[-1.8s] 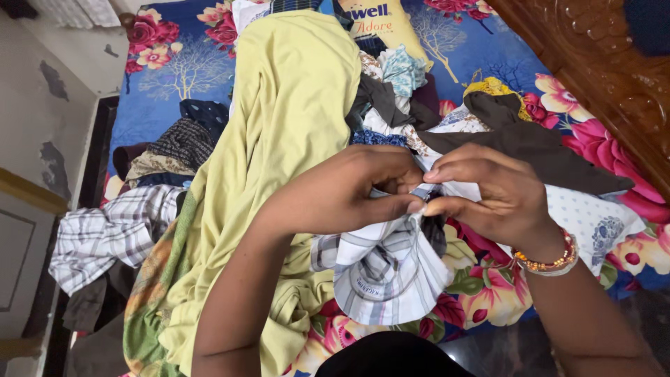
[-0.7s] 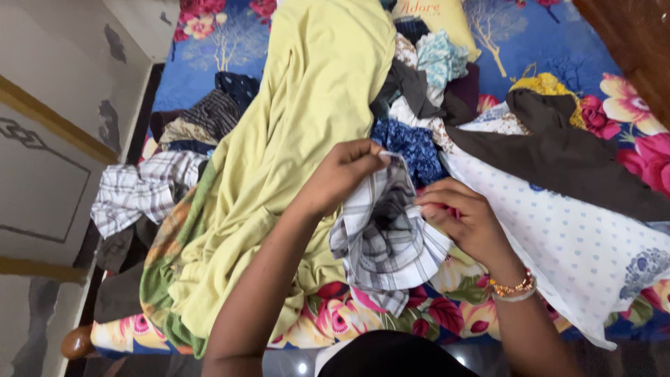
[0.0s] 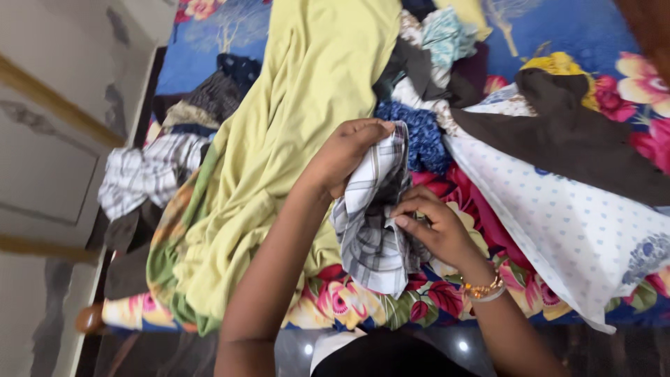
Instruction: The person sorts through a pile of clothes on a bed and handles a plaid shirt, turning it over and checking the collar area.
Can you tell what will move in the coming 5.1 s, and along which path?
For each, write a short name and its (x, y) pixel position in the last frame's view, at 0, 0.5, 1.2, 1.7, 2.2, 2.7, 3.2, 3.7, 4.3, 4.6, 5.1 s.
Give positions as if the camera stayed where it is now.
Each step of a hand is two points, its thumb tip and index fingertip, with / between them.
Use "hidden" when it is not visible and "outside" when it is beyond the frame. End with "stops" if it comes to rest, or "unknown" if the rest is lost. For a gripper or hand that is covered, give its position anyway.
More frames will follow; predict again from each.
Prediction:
white and grey plaid shirt: (373, 215) (363, 232) (332, 217) (324, 216) (330, 220) (337, 216) (336, 225) (333, 231) (340, 229) (339, 226) (337, 233)
left hand: (385, 130)/(396, 136) (400, 180)/(408, 188) (368, 171)/(368, 173) (350, 162)/(352, 152) (342, 145)/(348, 135) (364, 169)/(369, 150) (361, 168)/(364, 155) (359, 166)/(359, 155) (358, 168)/(366, 151) (357, 161)/(369, 152) (372, 171)/(370, 165)
right hand: (397, 222)/(394, 216) (424, 208)/(406, 186) (386, 187)/(376, 170) (380, 170)/(389, 141) (381, 147)/(391, 136) (379, 165)/(379, 163) (388, 181)/(384, 173) (382, 174)/(385, 158) (390, 164)/(392, 158) (396, 166)/(399, 162) (395, 171)/(396, 170)

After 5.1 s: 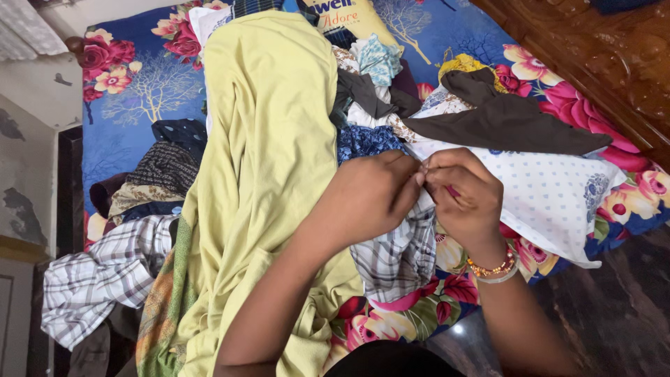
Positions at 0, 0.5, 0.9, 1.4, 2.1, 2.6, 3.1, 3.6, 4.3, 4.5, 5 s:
white and grey plaid shirt: (396, 253) (392, 247) (398, 251) (439, 258) (474, 266) (425, 256) (388, 285) (381, 256) (463, 217) (456, 233) (438, 236)
left hand: (417, 181)/(408, 177) (410, 191)/(416, 194) (409, 197)/(418, 195) (452, 196)/(456, 191) (482, 206)/(479, 216) (414, 184)/(426, 191) (386, 249)/(390, 232) (361, 164)/(365, 167) (453, 174)/(442, 162) (449, 179)/(435, 169) (438, 179)/(426, 175)
right hand: (425, 177)/(430, 175) (422, 196)/(441, 179) (435, 207)/(421, 197) (470, 210)/(472, 194) (500, 214)/(516, 205) (445, 211)/(447, 196) (418, 219)/(407, 204) (424, 206)/(420, 190) (469, 162)/(452, 134) (466, 163)/(467, 137) (450, 162)/(453, 144)

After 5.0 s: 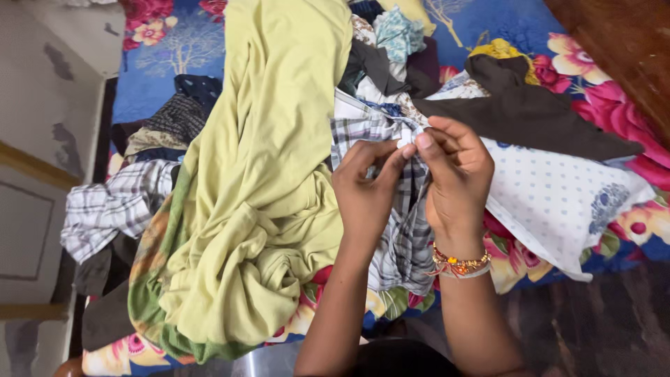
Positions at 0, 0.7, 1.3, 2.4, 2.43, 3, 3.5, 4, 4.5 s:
white and grey plaid shirt: (398, 209) (356, 217) (351, 218) (436, 246) (438, 248) (466, 264) (481, 260) (492, 276) (467, 251)
left hand: (408, 152)/(396, 146) (363, 156)/(361, 145) (366, 159)/(363, 150) (447, 176)/(450, 156) (448, 178)/(451, 159) (471, 184)/(463, 177) (472, 182)/(473, 170) (491, 215)/(497, 203) (454, 166)/(457, 152)
right hand: (425, 138)/(435, 120) (384, 155)/(412, 120) (384, 152)/(421, 113) (449, 172)/(456, 148) (451, 173)/(457, 150) (477, 184)/(476, 158) (482, 181)/(487, 165) (501, 211)/(498, 180) (467, 151)/(474, 136)

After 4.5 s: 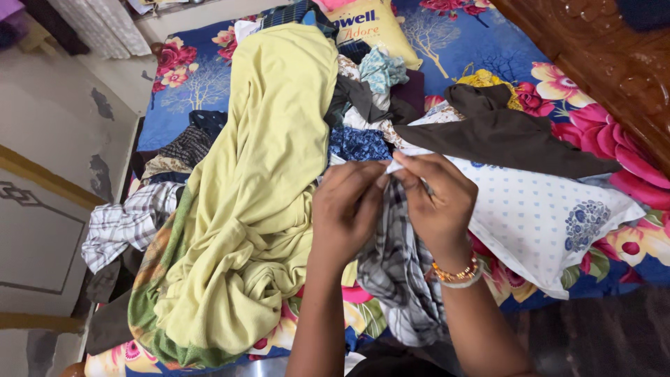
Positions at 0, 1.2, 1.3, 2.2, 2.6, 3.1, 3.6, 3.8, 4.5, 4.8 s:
white and grey plaid shirt: (398, 257) (265, 231) (262, 224) (320, 234) (349, 244) (362, 244) (383, 248) (384, 258) (324, 210) (313, 198)
left hand: (382, 180)/(383, 169) (267, 160)/(267, 158) (247, 148)/(251, 148) (306, 209)/(285, 209) (309, 186)/(308, 186) (357, 198)/(364, 196) (377, 194)/(374, 192) (389, 204)/(388, 193) (331, 159)/(322, 138) (312, 150)/(301, 131)
right hand: (396, 168)/(396, 154) (280, 155)/(278, 153) (287, 162)/(278, 153) (335, 171)/(333, 157) (375, 178)/(375, 181) (383, 178)/(381, 192) (379, 179)/(377, 178) (382, 178)/(384, 178) (331, 144)/(335, 139) (316, 143)/(318, 139)

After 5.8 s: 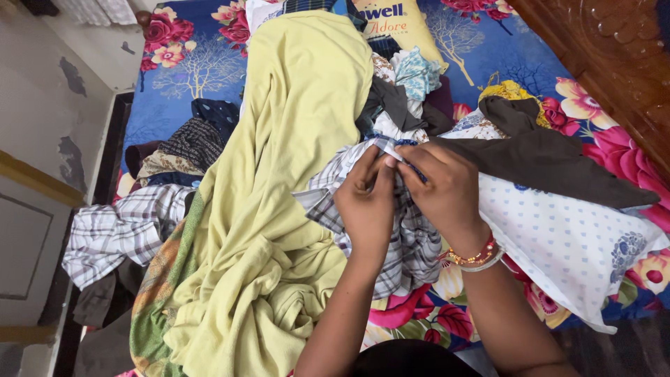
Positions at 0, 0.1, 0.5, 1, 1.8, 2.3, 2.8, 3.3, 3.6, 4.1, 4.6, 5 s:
white and grey plaid shirt: (400, 225) (405, 230) (414, 236) (413, 235) (427, 246) (423, 248) (425, 259) (455, 221) (439, 240) (439, 250) (438, 245) (439, 227)
left hand: (389, 162)/(375, 146) (391, 164)/(379, 148) (405, 164)/(406, 139) (404, 179)/(413, 164) (418, 194)/(432, 182) (413, 193)/(429, 172) (415, 201)/(440, 177) (427, 213)/(441, 204) (451, 174)/(464, 157) (466, 168)/(461, 156) (441, 182)/(456, 157) (426, 151)/(427, 146)
right hand: (401, 165)/(399, 150) (405, 163)/(405, 148) (416, 168)/(418, 152) (428, 171)/(427, 151) (441, 186)/(442, 164) (445, 190)/(440, 170) (451, 194)/(456, 188) (504, 148)/(511, 146) (468, 172)/(471, 168) (470, 162)/(473, 157) (471, 161)/(475, 153) (487, 173)/(478, 150)

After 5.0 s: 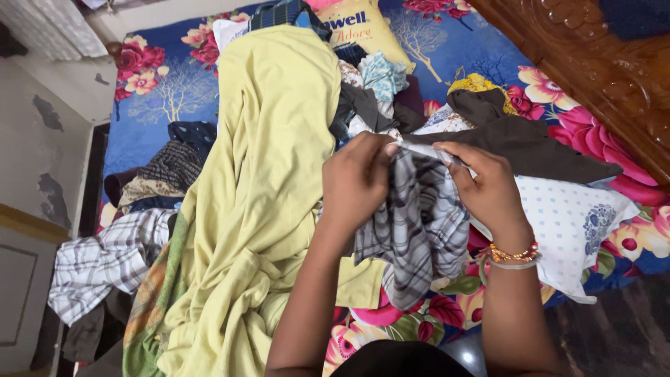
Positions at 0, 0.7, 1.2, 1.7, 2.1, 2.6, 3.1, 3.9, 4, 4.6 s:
white and grey plaid shirt: (414, 220) (393, 206) (414, 210) (426, 216) (434, 213) (435, 233) (460, 223) (420, 242) (403, 241) (366, 254)
left hand: (390, 150)/(391, 145) (392, 118)/(388, 126) (412, 197)/(391, 203) (414, 178)/(399, 170) (411, 181)/(407, 172) (424, 180)/(423, 175) (451, 183)/(448, 181) (424, 185)/(418, 183) (415, 185)/(408, 182) (384, 189)/(388, 175)
right hand: (452, 163)/(440, 144) (433, 150)/(441, 142) (431, 148)/(427, 138) (458, 135)/(456, 125) (490, 141)/(488, 131) (453, 169)/(448, 160) (466, 174)/(486, 137) (433, 177)/(429, 154) (415, 183)/(417, 154) (387, 197)/(388, 181)

